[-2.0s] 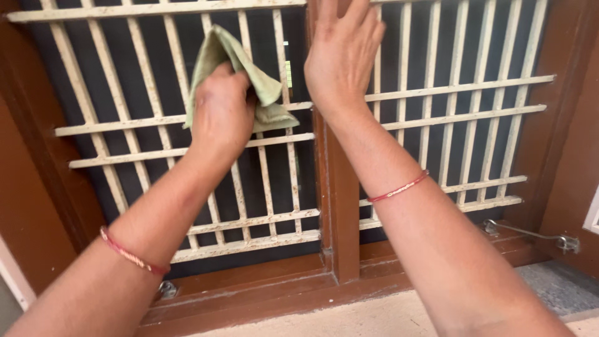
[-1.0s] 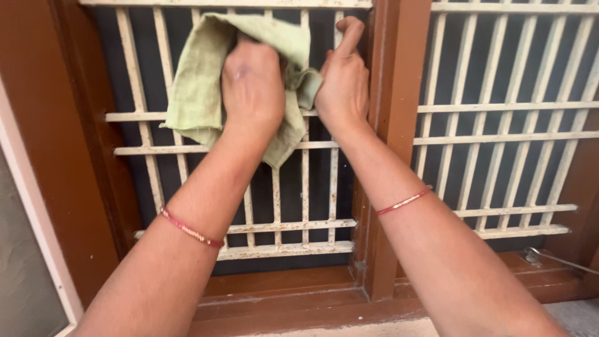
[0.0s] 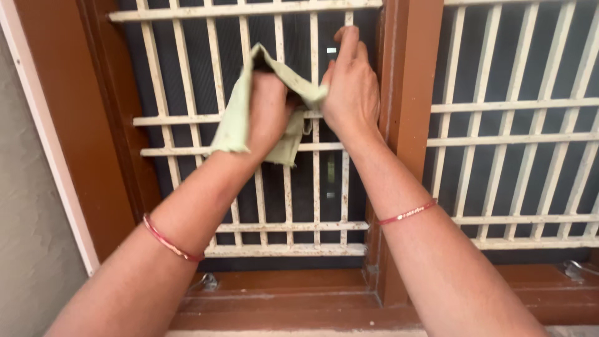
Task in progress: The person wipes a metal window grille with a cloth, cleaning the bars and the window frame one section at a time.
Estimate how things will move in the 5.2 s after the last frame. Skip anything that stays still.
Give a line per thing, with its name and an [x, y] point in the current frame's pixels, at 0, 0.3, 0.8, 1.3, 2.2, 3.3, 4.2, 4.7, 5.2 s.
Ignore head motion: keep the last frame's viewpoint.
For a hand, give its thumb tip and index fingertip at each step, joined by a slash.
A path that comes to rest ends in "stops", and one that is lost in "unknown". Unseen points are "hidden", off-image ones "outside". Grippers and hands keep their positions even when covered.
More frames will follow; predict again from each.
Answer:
light green cloth: [262, 103] [262, 68] [255, 69] [233, 73] [254, 76] [253, 90] [248, 65] [260, 113] [257, 99]
left hand: [276, 96]/[285, 80] [293, 54]/[287, 42] [291, 57]/[288, 37] [290, 65]/[271, 60] [278, 38]/[274, 37] [249, 67]/[255, 68] [277, 88]/[283, 82] [271, 88]/[272, 76] [254, 87]/[255, 79]
right hand: [336, 65]/[343, 32] [337, 58]/[350, 30] [336, 55]/[347, 28] [324, 57]/[329, 52] [328, 68]/[329, 65] [327, 62]/[330, 59] [320, 66]/[320, 53] [318, 63]/[307, 43] [312, 65]/[302, 56]

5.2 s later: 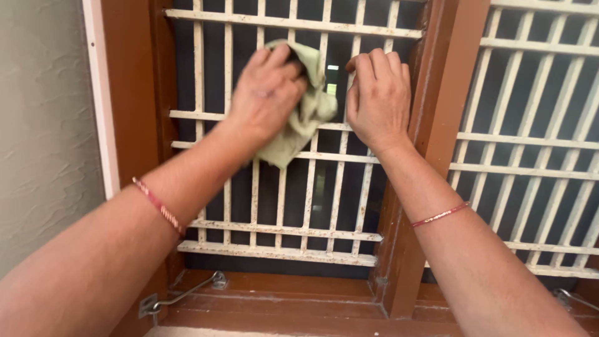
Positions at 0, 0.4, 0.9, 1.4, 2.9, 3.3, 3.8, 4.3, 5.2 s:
light green cloth: [298, 105] [300, 89] [283, 113] [282, 104] [288, 118] [256, 84] [229, 118] [261, 160] [300, 210]
left hand: [296, 92]/[298, 85] [301, 70]/[298, 69] [290, 92]/[296, 85] [279, 83]/[291, 81] [277, 83]/[288, 74] [260, 86]/[261, 75] [255, 107]/[254, 98] [278, 87]/[293, 94] [337, 329]/[356, 324]
right hand: [360, 78]/[352, 68] [330, 96]/[334, 78] [323, 87]/[320, 49] [335, 76]/[334, 52] [341, 71]/[339, 67] [345, 72]/[341, 69] [345, 76]/[341, 71] [301, 109]/[310, 77] [314, 135]/[303, 132]

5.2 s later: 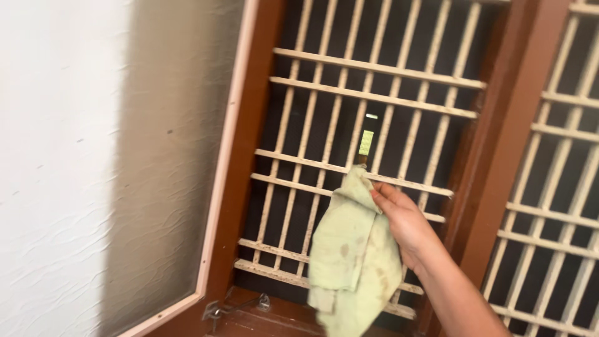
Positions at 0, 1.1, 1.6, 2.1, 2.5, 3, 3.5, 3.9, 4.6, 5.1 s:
light green cloth: [354, 253] [342, 262] [404, 173] [345, 155] [351, 161] [334, 147] [355, 140] [341, 179] [364, 218] [401, 164]
left hand: outside [320, 198]/[317, 179] [309, 172]/[304, 159] [307, 158]/[298, 159] [300, 159]/[297, 159] [303, 161]/[299, 162] [300, 165]/[297, 165] [304, 169]/[300, 171] [299, 161]/[296, 161] [299, 163]/[295, 165]
right hand: [375, 192]/[362, 189] [354, 222]/[353, 233] [440, 135]/[437, 136] [331, 160]/[328, 160] [321, 170]/[327, 169] [336, 150]/[337, 144] [365, 133]/[358, 119] [351, 153]/[350, 149] [359, 165]/[369, 161] [417, 112]/[410, 120]

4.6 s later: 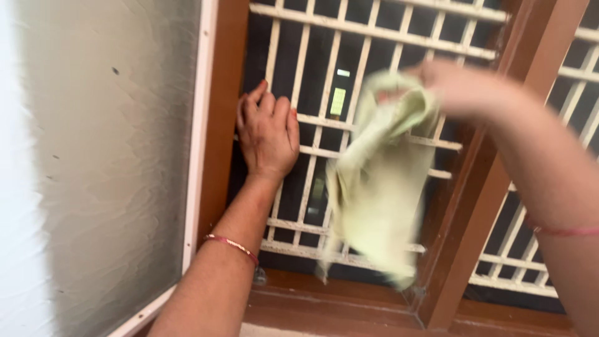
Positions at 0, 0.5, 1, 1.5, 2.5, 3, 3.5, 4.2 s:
light green cloth: [379, 178] [427, 107] [335, 79] [342, 89] [404, 117] [339, 79] [300, 133] [358, 178]
left hand: [291, 109]/[287, 110] [292, 111]/[287, 115] [291, 113]/[281, 91] [287, 109]/[281, 89] [317, 73]/[314, 64] [282, 95]/[266, 58] [265, 89]/[259, 76] [369, 71]/[366, 81]
right hand: [376, 110]/[382, 105] [459, 32]/[443, 46] [313, 85]/[304, 78] [304, 92]/[301, 90] [441, 38]/[429, 49] [306, 82]/[298, 71] [310, 95]/[297, 78] [375, 133]/[369, 142]

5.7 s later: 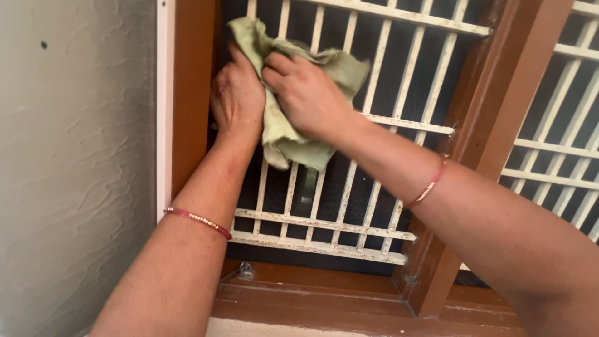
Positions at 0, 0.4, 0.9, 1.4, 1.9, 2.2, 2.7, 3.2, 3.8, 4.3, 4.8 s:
light green cloth: [299, 94] [287, 85] [277, 96] [277, 93] [267, 61] [276, 93] [290, 48] [282, 67] outside [264, 38] [277, 74]
left hand: [247, 62]/[233, 49] [252, 51]/[227, 32] [263, 52]/[243, 63] [262, 54]/[244, 56] [252, 53]/[232, 61] [262, 51]/[227, 27] [275, 43]/[228, 6] [273, 45]/[228, 10] [272, 45]/[226, 4] [274, 33]/outside [258, 14]/outside
right hand: [281, 85]/[275, 77] [280, 82]/[264, 67] [284, 95]/[267, 80] [278, 83]/[271, 83] [295, 60]/[268, 43] [277, 81]/[261, 69] [252, 76]/[249, 46] [250, 84]/[239, 67] [237, 35]/outside [235, 78]/[243, 66] [215, 105]/[226, 72]

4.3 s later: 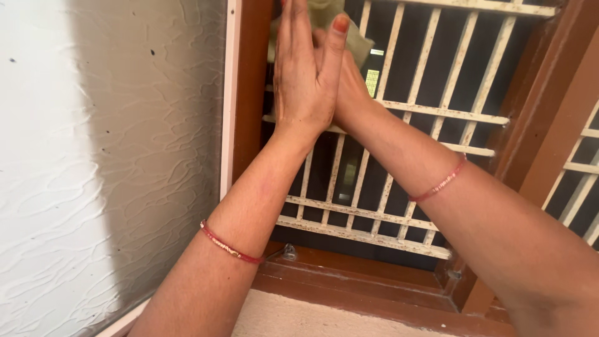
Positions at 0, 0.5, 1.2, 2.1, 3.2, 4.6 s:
light green cloth: [326, 33] [336, 69] [327, 150] [347, 129] [296, 130] [340, 150]
left hand: [339, 33]/outside [326, 18]/outside [333, 44]/[315, 26] [353, 152]/[327, 95] [280, 113]/[280, 108] [323, 125]/[322, 118]
right hand: [295, 74]/[303, 61] [276, 101]/[287, 69] [342, 110]/[325, 90] [352, 109]/[335, 101] [346, 161]/[364, 133] [383, 153]/[378, 127]

